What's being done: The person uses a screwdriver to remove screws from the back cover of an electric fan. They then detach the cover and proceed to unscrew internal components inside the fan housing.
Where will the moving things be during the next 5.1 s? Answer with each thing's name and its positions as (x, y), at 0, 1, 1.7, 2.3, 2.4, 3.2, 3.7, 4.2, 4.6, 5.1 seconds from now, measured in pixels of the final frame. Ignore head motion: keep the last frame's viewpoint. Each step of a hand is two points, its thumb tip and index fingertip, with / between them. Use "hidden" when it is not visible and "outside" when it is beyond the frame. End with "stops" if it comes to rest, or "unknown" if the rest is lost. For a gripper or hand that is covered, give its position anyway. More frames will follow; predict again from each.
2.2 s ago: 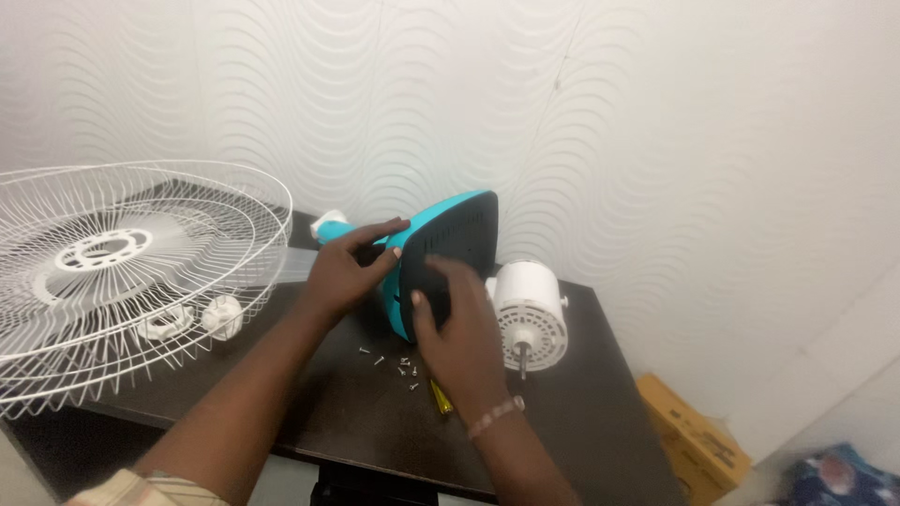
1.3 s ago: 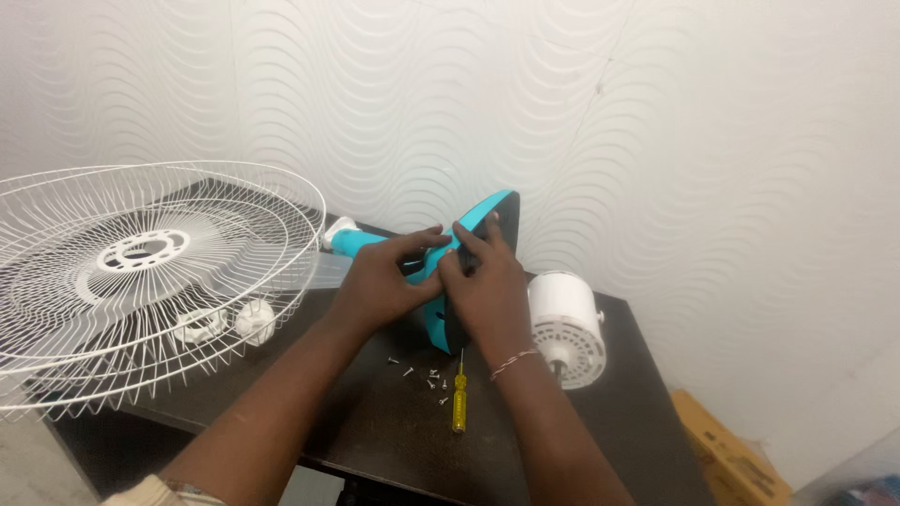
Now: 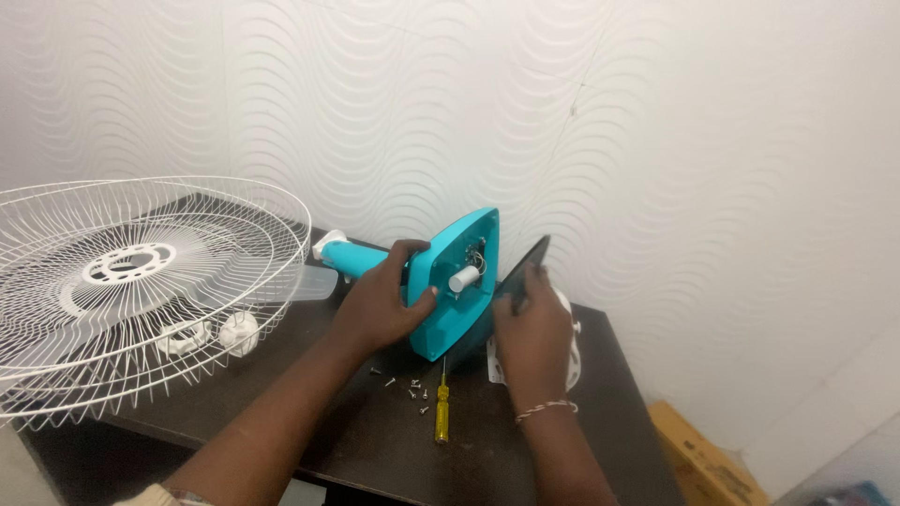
black vented cover plate: (509, 287) (571, 258) (303, 260) (74, 265) stops
teal fan base housing: (453, 281) (444, 274) (453, 269) (432, 282) stops
white fan motor: (562, 344) (562, 344) (562, 344) (562, 344) (537, 328) (560, 312) (561, 306) stops
left hand: (434, 294)/(420, 247) (424, 314)/(393, 264) (393, 310)/(405, 262) (393, 309)/(379, 260) (387, 304)/(372, 258) (365, 282)/(358, 257) (371, 275)/(360, 252) (379, 300)/(349, 258) (416, 330)/(433, 304) (413, 304)/(406, 274)
right hand: (505, 300)/(528, 269) (634, 272)/(642, 250) (378, 259)/(389, 240) (465, 300)/(476, 279) (499, 328)/(527, 295) (552, 331)/(584, 292) (553, 329)/(595, 297) (448, 386)/(482, 399) (454, 388)/(482, 399) (451, 398)/(482, 403)

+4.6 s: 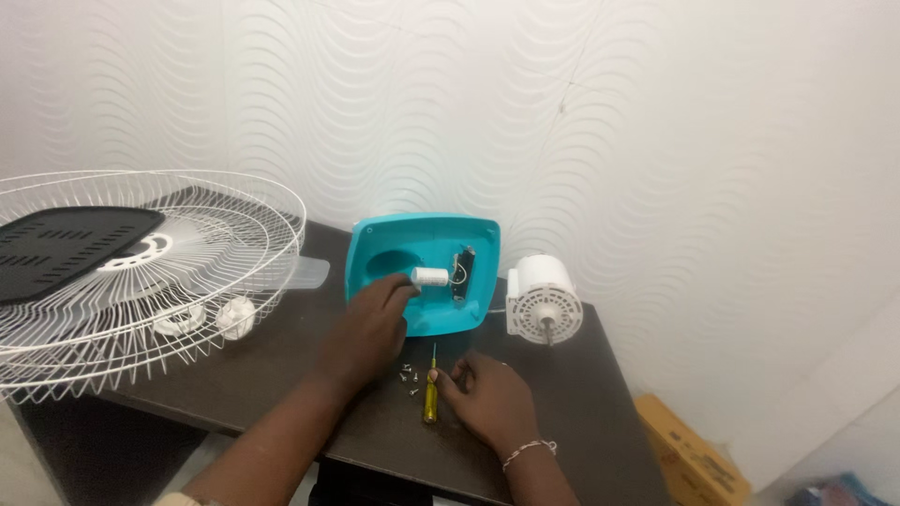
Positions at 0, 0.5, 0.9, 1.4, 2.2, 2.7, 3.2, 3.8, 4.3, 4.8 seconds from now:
yellow screwdriver: (430, 391) (432, 390) (443, 366) (433, 324) (426, 313) (430, 322) (426, 317) (416, 308) (420, 307) (434, 306)
left hand: (397, 319)/(414, 293) (394, 293)/(388, 265) (400, 305)/(402, 273) (401, 312)/(402, 280) (400, 310)/(404, 280) (399, 309)/(402, 277) (393, 312)/(399, 274) (393, 307)/(399, 274) (400, 312)/(400, 275) (398, 312)/(402, 277)
right hand: (432, 375)/(460, 387) (429, 384)/(460, 390) (441, 378)/(465, 385) (445, 331)/(437, 339) (433, 319)/(418, 322) (435, 318)/(411, 322) (434, 312)/(407, 311) (422, 307)/(409, 305) (407, 308)/(429, 293) (417, 306)/(422, 300)

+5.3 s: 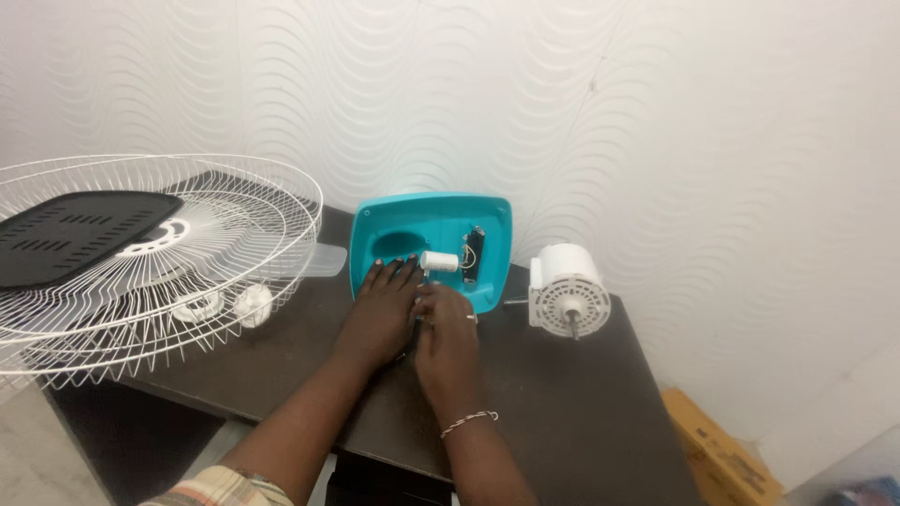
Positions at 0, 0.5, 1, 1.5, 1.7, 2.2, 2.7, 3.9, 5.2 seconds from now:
right hand: (425, 315)/(420, 305) (428, 311)/(439, 289) (408, 315)/(414, 304) (426, 316)/(409, 300) (414, 317)/(416, 306) (430, 318)/(423, 305) (440, 312)/(426, 288) (417, 286)/(435, 297) (424, 283)/(433, 279)

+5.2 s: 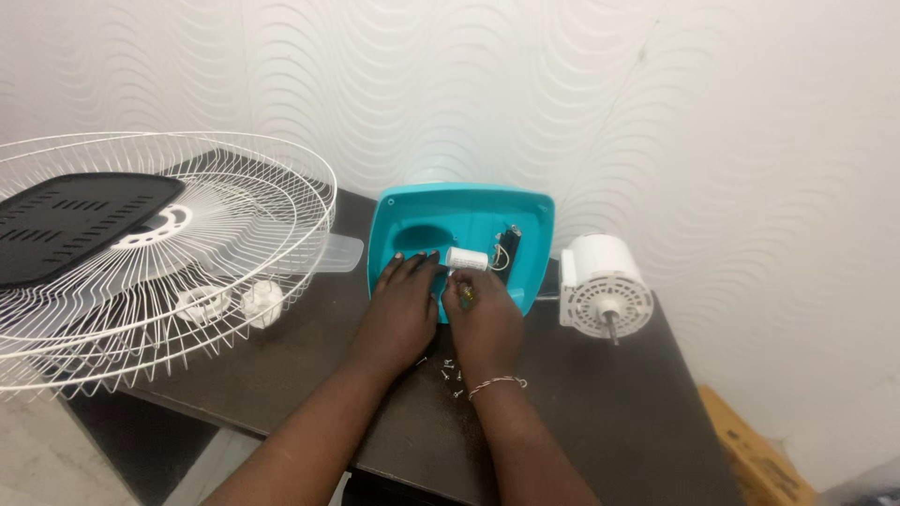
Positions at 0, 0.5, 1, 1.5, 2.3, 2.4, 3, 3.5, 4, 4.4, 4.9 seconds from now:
left hand: (432, 292)/(442, 266) (430, 297)/(433, 257) (433, 295)/(441, 266) (433, 293)/(438, 267) (434, 295)/(434, 259) (434, 293)/(438, 255) (437, 292)/(440, 264) (441, 300)/(466, 253) (440, 307)/(449, 238) (446, 293)/(447, 253) (445, 286)/(447, 256)

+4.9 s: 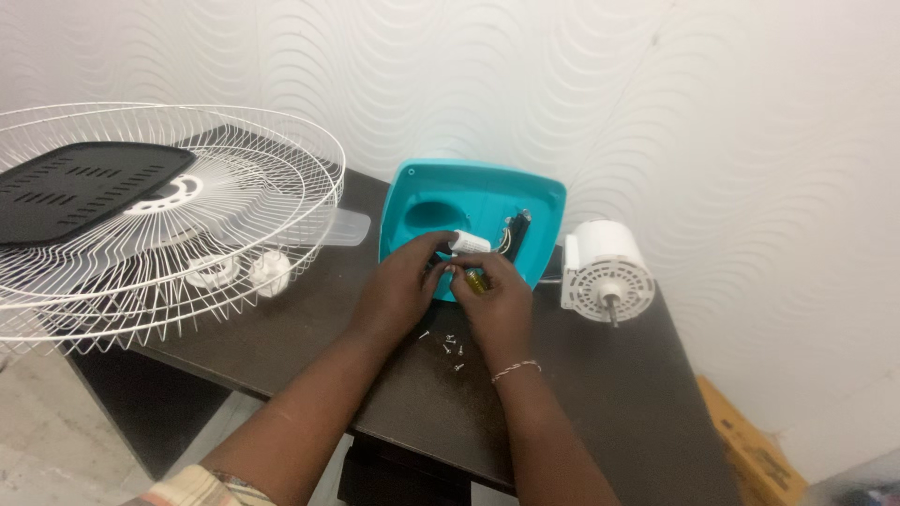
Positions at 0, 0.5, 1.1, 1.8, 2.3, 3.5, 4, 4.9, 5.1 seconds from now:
teal fan base housing: (472, 231) (472, 231) (472, 231) (472, 231) (472, 231) (455, 231) stops
yellow screwdriver: (475, 280) (473, 280) (468, 285) (462, 301) (477, 295) (500, 286) (510, 278) (542, 237) (541, 238)
white cylindrical capacitor: (470, 243) (467, 245) (465, 249) (454, 254) (456, 257) hidden (472, 289) stops
small silver screw: (453, 264) (457, 266) hidden hidden (447, 326) stops
left hand: (446, 267)/(449, 237) (450, 272)/(442, 222) (452, 270)/(455, 233) (435, 272)/(436, 250) (439, 274)/(441, 250) (509, 235)/(515, 195) (501, 245)/(507, 211) (504, 257)/(507, 209) (505, 259)/(502, 205)
right hand: (454, 273)/(457, 264) (455, 269)/(466, 263) (452, 280)/(465, 271) (446, 306)/(450, 296) (460, 294)/(464, 293) (488, 276)/(501, 262) (491, 272)/(504, 265) (543, 247)/(556, 236) (544, 248)/(558, 237)

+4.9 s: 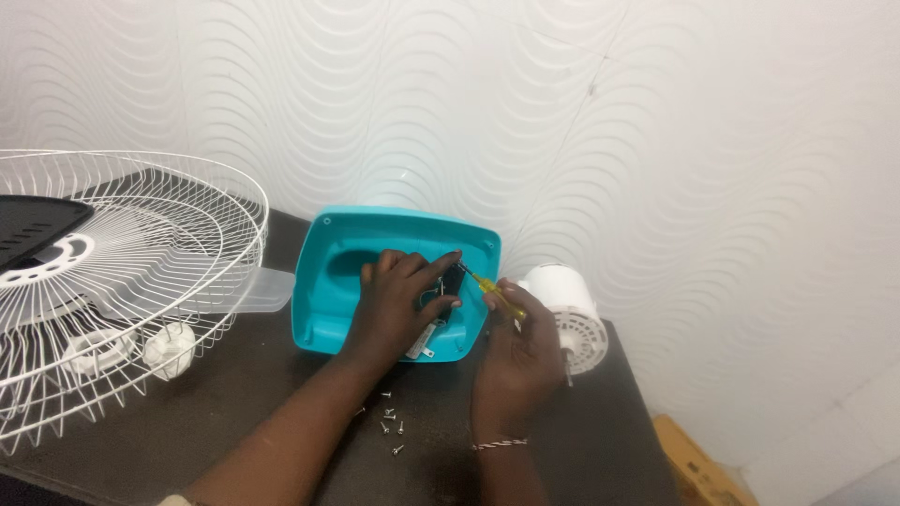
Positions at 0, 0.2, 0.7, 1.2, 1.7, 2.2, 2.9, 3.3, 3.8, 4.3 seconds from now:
right hand: (493, 301)/(507, 288) (494, 303)/(508, 289) (490, 295)/(501, 286) (497, 291)/(470, 302) (474, 286)/(477, 285) (470, 288)/(493, 285) (484, 290)/(498, 277) (493, 295)/(515, 267) (479, 295)/(506, 268) (474, 294)/(497, 281)

